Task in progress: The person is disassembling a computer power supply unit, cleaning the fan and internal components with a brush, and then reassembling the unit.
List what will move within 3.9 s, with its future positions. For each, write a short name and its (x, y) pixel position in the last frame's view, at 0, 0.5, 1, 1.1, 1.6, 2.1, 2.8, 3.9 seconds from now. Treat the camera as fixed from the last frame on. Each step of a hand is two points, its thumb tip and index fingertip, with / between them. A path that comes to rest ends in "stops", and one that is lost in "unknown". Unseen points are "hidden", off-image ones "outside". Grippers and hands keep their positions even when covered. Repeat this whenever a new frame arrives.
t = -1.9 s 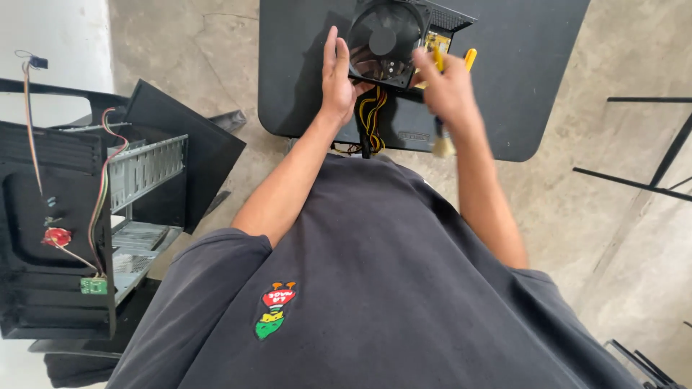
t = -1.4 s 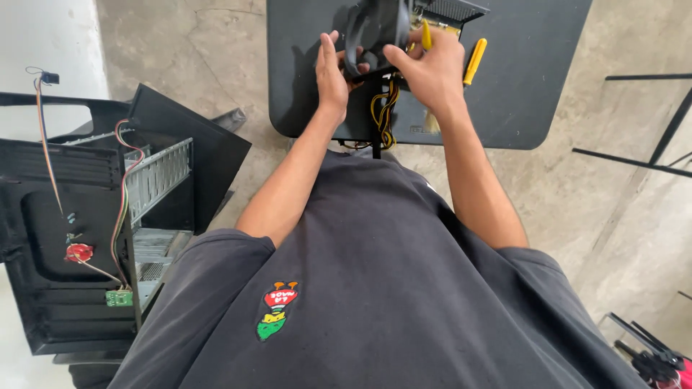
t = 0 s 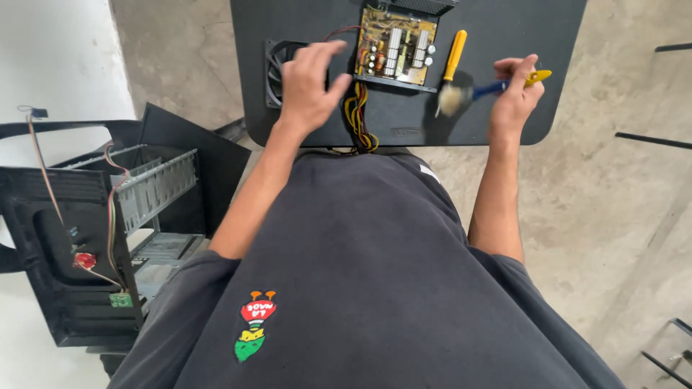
blue and yellow paintbrush: (492, 89) (470, 41) (429, 29) (434, 30) (455, 33) (438, 36) (434, 30) (439, 68)
left hand: (347, 76)/(344, 46) (377, 93)/(387, 90) (403, 102)/(402, 65) (402, 101)/(400, 62) stops
right hand: (534, 59)/(495, 70) (486, 36)/(475, 41) (426, 22)/(431, 23) (431, 24)/(435, 27) (456, 24)/(455, 26) (433, 33)/(440, 34) (427, 30)/(440, 26) (432, 60)/(442, 67)

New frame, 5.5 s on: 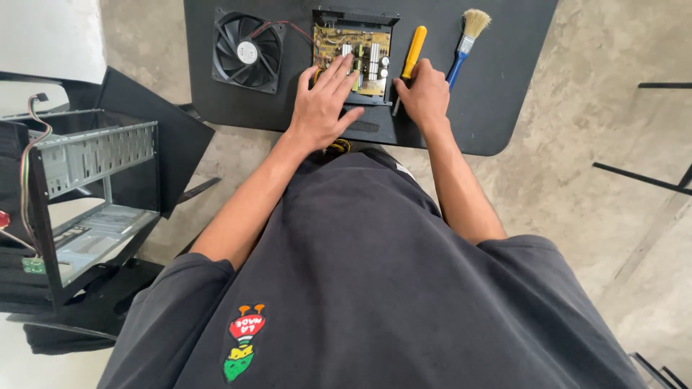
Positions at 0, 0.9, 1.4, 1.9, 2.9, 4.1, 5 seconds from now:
yellow-handled screwdriver: (411, 63) (341, 27) (290, 1) hidden hidden hidden hidden
left hand: (363, 108)/(359, 70) (295, 34)/outside (286, 12)/outside (311, 21)/outside (321, 22)/(314, 10) (318, 19)/(314, 12) (322, 13)/outside

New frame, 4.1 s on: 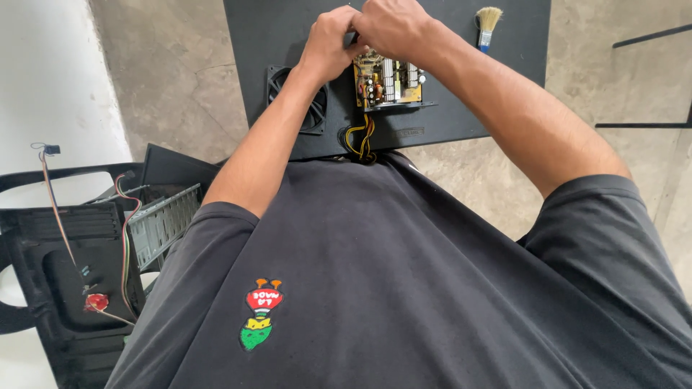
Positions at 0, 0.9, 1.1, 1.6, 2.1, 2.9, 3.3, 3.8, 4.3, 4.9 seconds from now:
left hand: (370, 40)/(368, 34) (368, 36)/outside (364, 35)/(353, 15) (371, 37)/(364, 19) (370, 40)/outside (344, 52)/(352, 50) (352, 51)/(353, 54) (355, 53)/(354, 55) (347, 55)/(354, 59) (348, 57)/(358, 58)
right hand: (369, 36)/(371, 31) (367, 29)/(375, 34) (351, 40)/(364, 25) (372, 32)/(365, 28) (369, 40)/(377, 37) (370, 41)/(380, 34) (362, 51)/(372, 28) (386, 40)/(373, 34) stops

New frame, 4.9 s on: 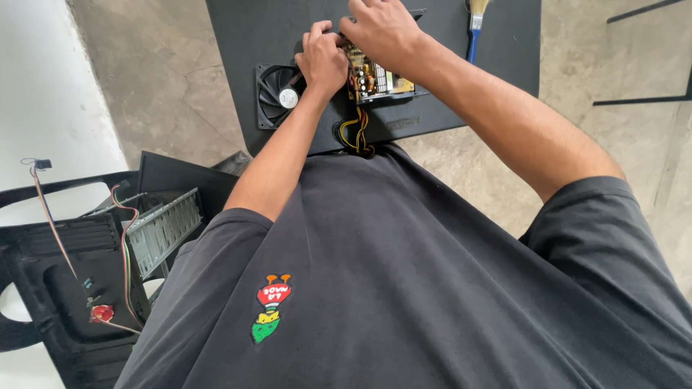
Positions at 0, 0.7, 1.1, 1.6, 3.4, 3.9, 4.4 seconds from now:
yellow-handled screwdriver: hidden hidden (354, 36) (357, 37) (423, 57) (463, 104) (481, 42)
right hand: (368, 33)/(361, 29) (354, 30)/(368, 28) (374, 29)/(365, 30) (362, 32)/(369, 34) (437, 56)/(432, 55) (476, 107)/(474, 102) (483, 38)/(488, 37)

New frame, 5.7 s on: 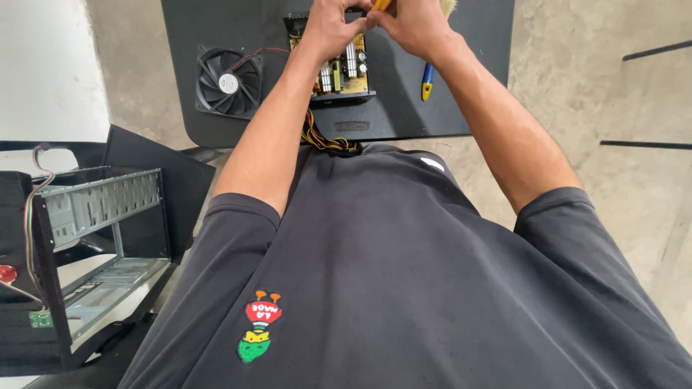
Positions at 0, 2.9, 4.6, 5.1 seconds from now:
yellow-handled screwdriver: (379, 8) (360, 16) (358, 1) outside
left hand: (380, 16)/(374, 4) (379, 17)/(367, 6) (370, 11)/outside outside

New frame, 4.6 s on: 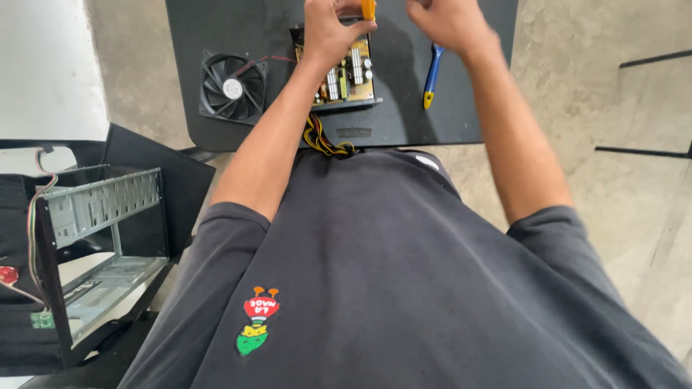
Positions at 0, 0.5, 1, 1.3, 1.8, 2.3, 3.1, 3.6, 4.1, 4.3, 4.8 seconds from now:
yellow-handled screwdriver: (369, 12) (280, 6) (208, 82) (224, 91) (225, 88) (219, 118) (226, 183) (248, 92) (319, 44) (377, 60) (384, 90)
left hand: (380, 22)/outside (287, 9)/outside (214, 82)/(209, 73) (232, 93)/(224, 86) (232, 91)/(225, 83) (228, 121)/(219, 115) (233, 185)/(226, 180) (257, 106)/(245, 87) (330, 78)/(311, 47) (350, 104)/(356, 87) (327, 108)/(345, 113)

